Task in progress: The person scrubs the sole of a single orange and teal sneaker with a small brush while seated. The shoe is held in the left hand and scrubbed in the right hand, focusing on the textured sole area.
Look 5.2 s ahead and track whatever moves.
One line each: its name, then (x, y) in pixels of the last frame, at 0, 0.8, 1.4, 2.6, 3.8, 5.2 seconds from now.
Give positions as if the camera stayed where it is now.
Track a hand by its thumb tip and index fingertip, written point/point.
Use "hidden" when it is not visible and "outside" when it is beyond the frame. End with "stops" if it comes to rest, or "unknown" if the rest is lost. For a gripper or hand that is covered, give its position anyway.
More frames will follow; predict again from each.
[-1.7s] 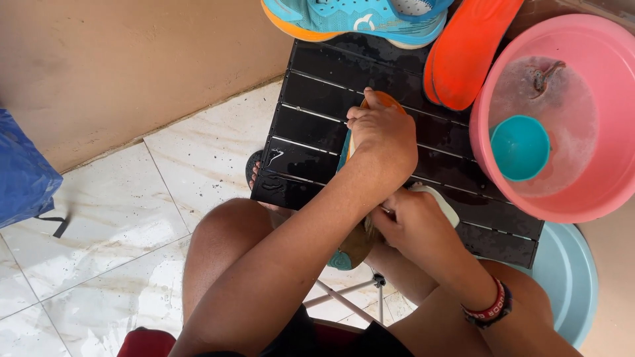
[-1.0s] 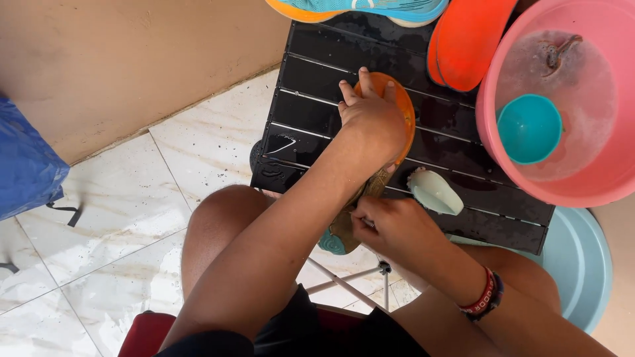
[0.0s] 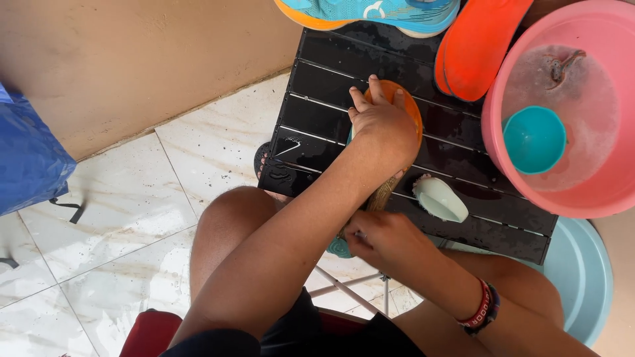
right hand: (350, 236)/(356, 243) (356, 221)/(363, 230) (371, 223)/(376, 230) (354, 235)/(364, 246) (346, 224)/(334, 233) (348, 246)/(355, 250)

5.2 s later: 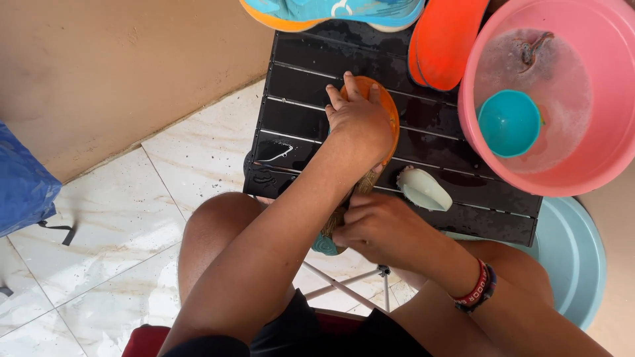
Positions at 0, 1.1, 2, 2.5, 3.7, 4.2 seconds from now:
teal sneaker with muddy orange sole: (361, 168) (371, 172) (367, 181) (364, 173) (359, 176) (360, 177)
small thin white cleaning stick: hidden (391, 230) (368, 241) (376, 233) (370, 230) (357, 241)
left hand: (365, 171)/(369, 90) (351, 184)/(336, 151) (366, 249)/(341, 213) (369, 252)/(337, 201) (363, 242)/(334, 201) (360, 240)/(336, 202)
right hand: (333, 243)/(341, 246) (404, 240)/(394, 230) (369, 250)/(369, 246) (375, 243)/(376, 237) (370, 240)/(370, 232) (357, 249)/(357, 244)

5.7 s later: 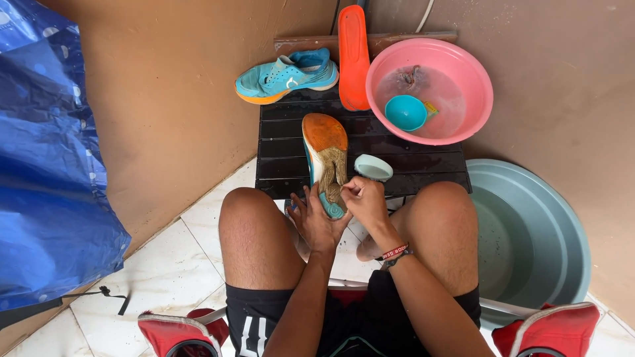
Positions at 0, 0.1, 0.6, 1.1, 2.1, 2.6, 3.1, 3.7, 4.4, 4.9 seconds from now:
small thin white cleaning stick: (342, 187) (339, 190) (339, 189) (330, 195) (329, 191) (326, 195) (330, 200) (332, 198) (342, 200) (337, 206)
right hand: (344, 192)/(342, 191) (340, 196)/(337, 194) (339, 193)/(336, 192) (330, 200)/(327, 198) (329, 195)/(326, 193) (327, 199)/(324, 198) (330, 203)/(327, 201) (334, 202)/(330, 200) (346, 203)/(342, 202) (342, 209)/(340, 210)

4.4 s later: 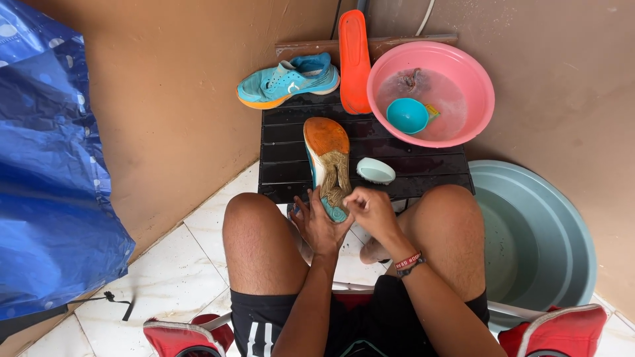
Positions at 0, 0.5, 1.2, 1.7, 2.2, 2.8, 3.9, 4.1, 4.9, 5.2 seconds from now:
small thin white cleaning stick: (344, 202) (339, 208) (343, 190) (339, 206) (342, 191) (343, 191) (338, 194) (334, 198) (336, 190) (336, 189)
right hand: (348, 206)/(344, 204) (345, 212)/(342, 212) (348, 194)/(349, 195) (345, 209)/(344, 209) (346, 193)/(346, 195) (350, 194)/(349, 196) (341, 200)/(339, 198) (338, 201)/(336, 202) (338, 196)/(335, 194) (337, 193)/(336, 192)

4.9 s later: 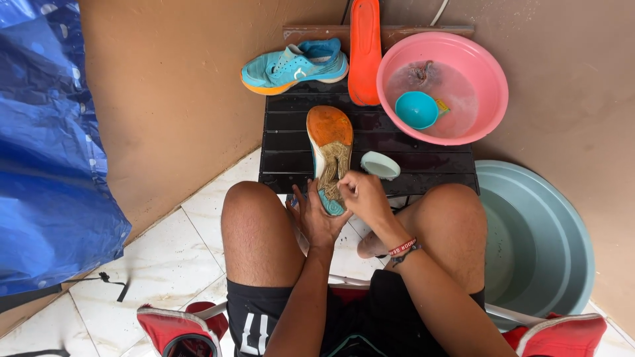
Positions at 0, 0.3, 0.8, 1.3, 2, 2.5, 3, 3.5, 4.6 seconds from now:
small thin white cleaning stick: (339, 183) (339, 183) (335, 182) (340, 202) (347, 187) (342, 176) (340, 177) (335, 176) (338, 165)
left hand: (347, 205)/(316, 179) (350, 208)/(317, 178) (348, 208)/(316, 177) (346, 206)/(317, 179) (348, 199)/(316, 175) (343, 199)/(311, 172) (340, 199)/(310, 173) (339, 196)/(307, 172) (338, 193)/(305, 171)
right hand: (341, 190)/(338, 187) (341, 187)/(339, 185) (338, 184)/(338, 185) (345, 203)/(344, 208) (355, 189)/(345, 183) (349, 178)/(343, 174) (346, 175)/(337, 171) (344, 174)/(334, 172) (341, 165)/(341, 166)

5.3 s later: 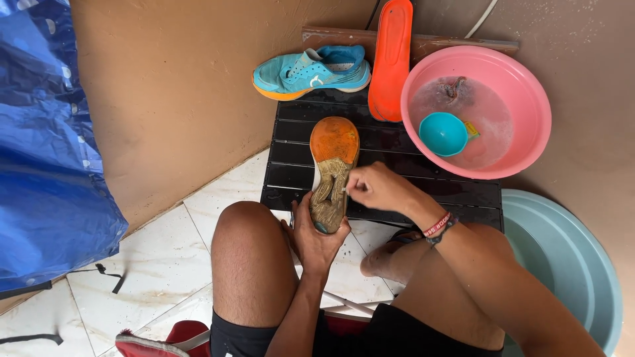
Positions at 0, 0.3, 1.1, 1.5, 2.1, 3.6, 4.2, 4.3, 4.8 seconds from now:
small thin white cleaning stick: (345, 189) (345, 195) (345, 194) (351, 176) (355, 163) (348, 199) (347, 197) (343, 211) (348, 180)
right hand: (353, 190)/(350, 194) (352, 197)/(351, 198) (350, 197)/(348, 197) (356, 182)/(355, 183) (359, 166)/(358, 169) (355, 201)/(352, 203) (350, 199)/(351, 201) (349, 207)/(351, 210) (352, 181)/(356, 185)

